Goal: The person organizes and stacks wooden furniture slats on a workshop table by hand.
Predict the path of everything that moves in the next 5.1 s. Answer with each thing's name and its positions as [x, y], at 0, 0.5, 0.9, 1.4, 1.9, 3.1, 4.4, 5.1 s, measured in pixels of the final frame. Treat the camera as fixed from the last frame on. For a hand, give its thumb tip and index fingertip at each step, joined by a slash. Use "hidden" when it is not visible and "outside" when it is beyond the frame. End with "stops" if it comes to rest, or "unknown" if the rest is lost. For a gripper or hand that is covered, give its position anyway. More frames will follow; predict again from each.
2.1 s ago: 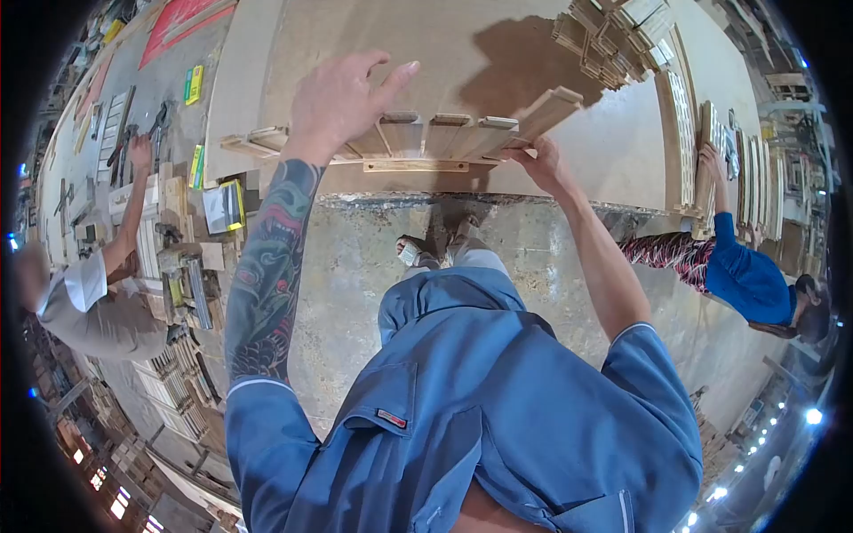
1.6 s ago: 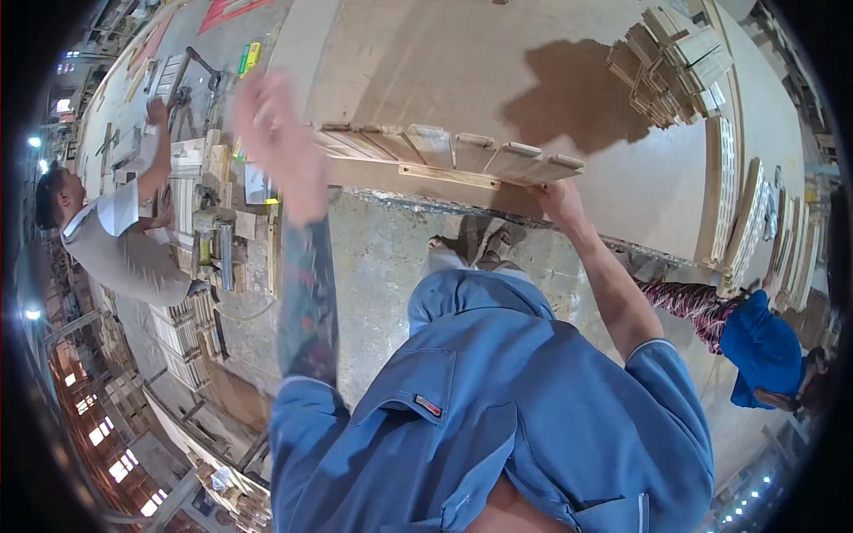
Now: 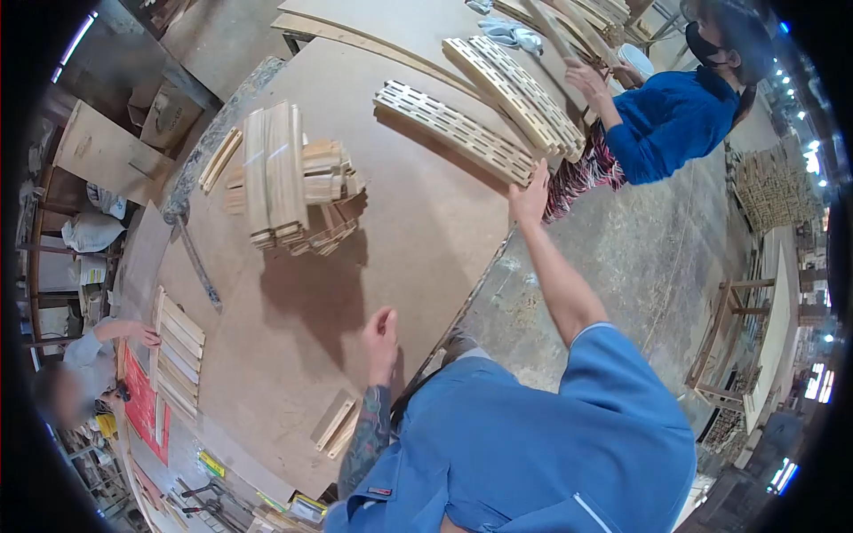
slotted wooden rail: [448, 139] [428, 177] [347, 392] [212, 435] [331, 438] [338, 435] stops
slotted wooden rail: [453, 132] [437, 170] [354, 373] [217, 392] stops
wooden slat: hidden hidden hidden hidden hidden hidden [255, 413] [277, 449]
left hand: [391, 315]/[389, 310] [457, 238]/[425, 235] [348, 439]/[331, 426] [247, 464]/[239, 464] [324, 462]/[312, 451] [293, 420]/[290, 412] [265, 419]/[255, 424] [257, 490]/[250, 482]
right hand: [514, 185]/[546, 158] [470, 252]/[483, 244] [392, 404]/[394, 393] [334, 441]/[325, 420] [370, 402]/[353, 396] [313, 386]/[319, 364] [311, 346]/[319, 320] [296, 469]/[298, 461]

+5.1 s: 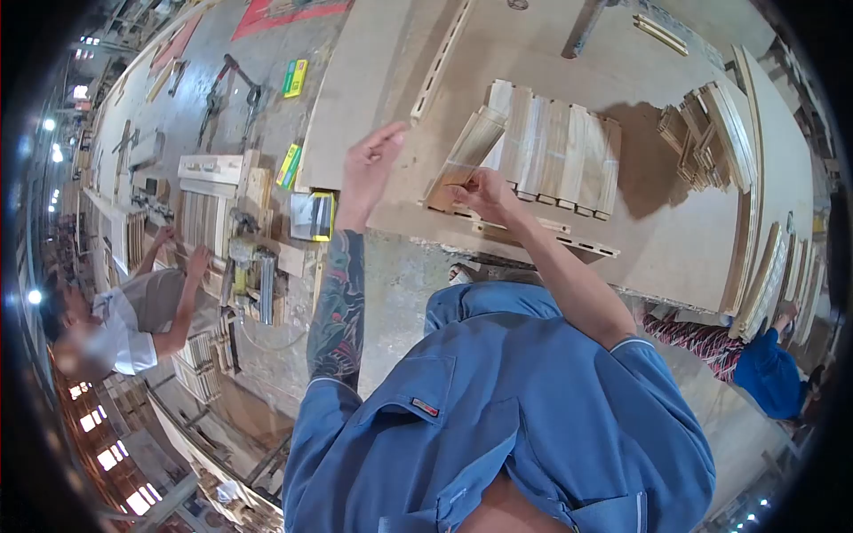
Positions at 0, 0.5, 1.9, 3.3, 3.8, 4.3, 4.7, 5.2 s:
wooden slat: [514, 137] [514, 137] [514, 137] [504, 220] hidden hidden hidden hidden
wooden slat: [534, 147] [534, 147] [534, 147] [534, 147] [496, 129] [564, 199] [512, 220] hidden
wooden slat: [554, 151] [554, 151] [554, 151] [554, 151] [554, 151] [554, 151] [554, 151] [499, 147]
left hand: [407, 143]/[408, 130] [492, 173]/[483, 160] [524, 166]/[516, 141] [517, 165]/[498, 152] [516, 196]/[502, 175] [510, 193]/[505, 172] [530, 191]/[516, 161] [567, 202]/[551, 183]
right hand: [449, 191]/[453, 190] [446, 213]/[439, 193] [467, 222]/[462, 206] [491, 228]/[489, 209] [499, 171]/[504, 144] [516, 217]/[517, 208] [504, 236]/[502, 220] [502, 172]/[514, 157]

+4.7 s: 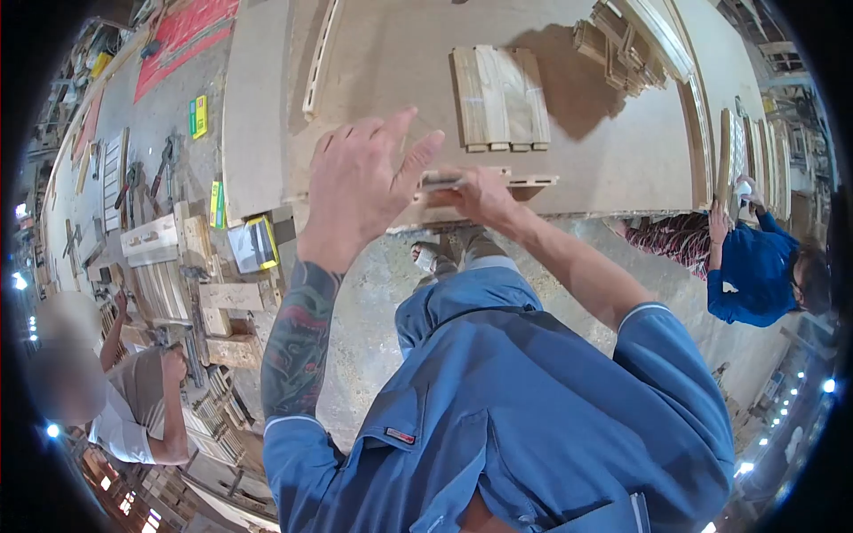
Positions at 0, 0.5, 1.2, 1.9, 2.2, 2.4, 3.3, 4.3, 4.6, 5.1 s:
wooden slat: [471, 99] [413, 109] [489, 168] hidden hidden hidden hidden hidden hidden hidden
wooden slat: [493, 97] [493, 97] [493, 97] [493, 97] [493, 97] [493, 97] [493, 97] [562, 175] [546, 177] [546, 177]
wooden slat: [516, 99] [516, 99] [516, 99] [512, 79] [503, 89] [505, 122] hidden hidden hidden hidden
wooden slat: [536, 99] [536, 99] [536, 99] [536, 99] [536, 99] [536, 99] [536, 99] [536, 99] [536, 99] [558, 128]
left hand: [436, 138]/[415, 113] [484, 137]/[463, 124] [487, 131]/[459, 120] [548, 119]/[515, 108] [545, 127]/[509, 116] [544, 130]/[508, 123] [577, 125]/[549, 122] [591, 123]/[552, 122] [596, 132]/[552, 126] [600, 140]/[553, 130]
right hand: [439, 199]/[432, 183] [419, 135]/[427, 115] [476, 190]/[472, 175] [499, 122]/[510, 96] [485, 127]/[513, 109] [500, 120]/[510, 111] [497, 140]/[492, 129] [533, 186]/[530, 177] [538, 179]/[532, 170] [556, 135]/[554, 129]

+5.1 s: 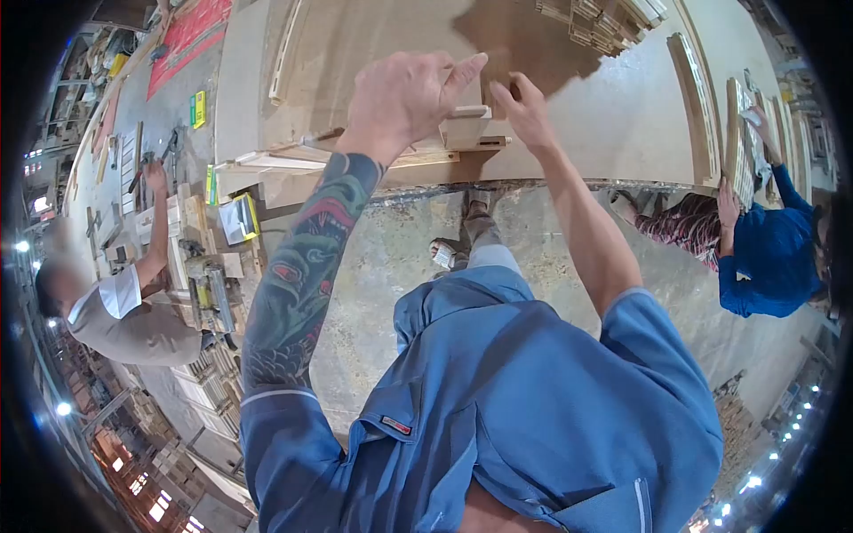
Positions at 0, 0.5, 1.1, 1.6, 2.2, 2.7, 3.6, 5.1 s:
slotted wooden rail: [407, 156] [407, 156] [387, 144] [244, 112] [236, 64] outside hidden hidden
slotted wooden rail: [285, 48] [285, 48] [285, 48] [285, 48] [258, 99] outside hidden hidden
wooden slat: [496, 83] [532, 121] [510, 133] [339, 126] [313, 83] outside hidden hidden
slotted wooden rail: [694, 107] [694, 107] [694, 107] hidden hidden hidden [691, 101] [298, 61]
slotted wooden rail: [701, 107] [701, 107] [701, 107] hidden hidden hidden [699, 100] [307, 60]
left hand: [482, 65]/[449, 72] [481, 64]/[449, 73] [271, 78]/[247, 55] [269, 222]/[304, 209] [259, 157]/[281, 151] [265, 47]/[274, 59] [453, 260]/[449, 255] [311, 98]/[287, 97]
right hand: [494, 90]/[495, 85] [507, 141]/[502, 128] [495, 145]/[490, 133] [319, 53]/[320, 37] [307, 88]/[288, 83] [415, 82]/[417, 72] [700, 165]/[711, 159] [523, 160]/[525, 152]

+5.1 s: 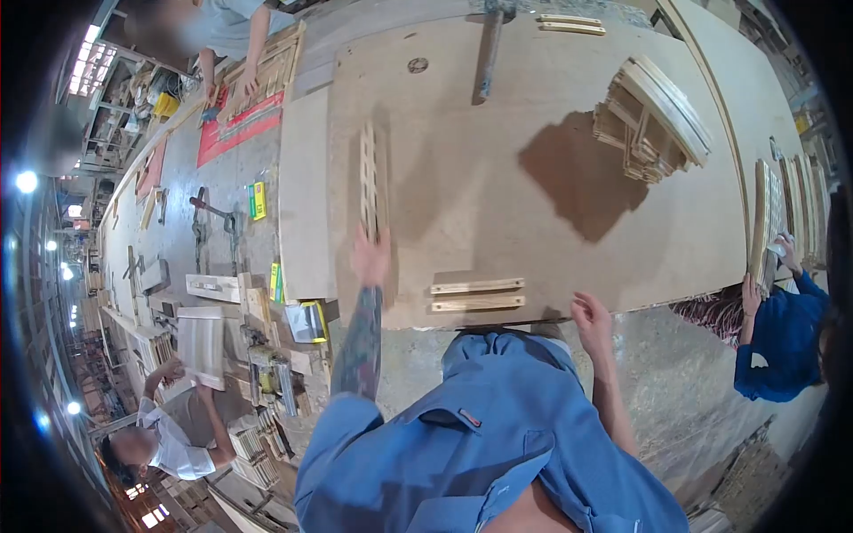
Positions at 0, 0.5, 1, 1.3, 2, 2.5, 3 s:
slotted wooden rail: [365, 180] [463, 291] [477, 305] stops
slotted wooden rail: [375, 180] [345, 140] stops
bundle of wooden slats: hidden hidden [668, 113] [667, 115] [482, 197] [449, 198] [424, 200]
bundle of wooden slats: hidden hidden [677, 100] [681, 99] [528, 176] [485, 195] [508, 192]
left hand: [386, 231]/[360, 224] [433, 298]/[434, 282] [497, 267]/[491, 235] [635, 79]/[619, 98] [472, 162]/[477, 170] [466, 208]/[438, 199] [429, 206]/[406, 198]
right hand: [577, 305]/[579, 294] [535, 293]/[543, 256] [619, 235]/[628, 213] [717, 126]/[710, 132] [538, 214]/[538, 211] [481, 208]/[506, 200] [509, 200]/[525, 203]

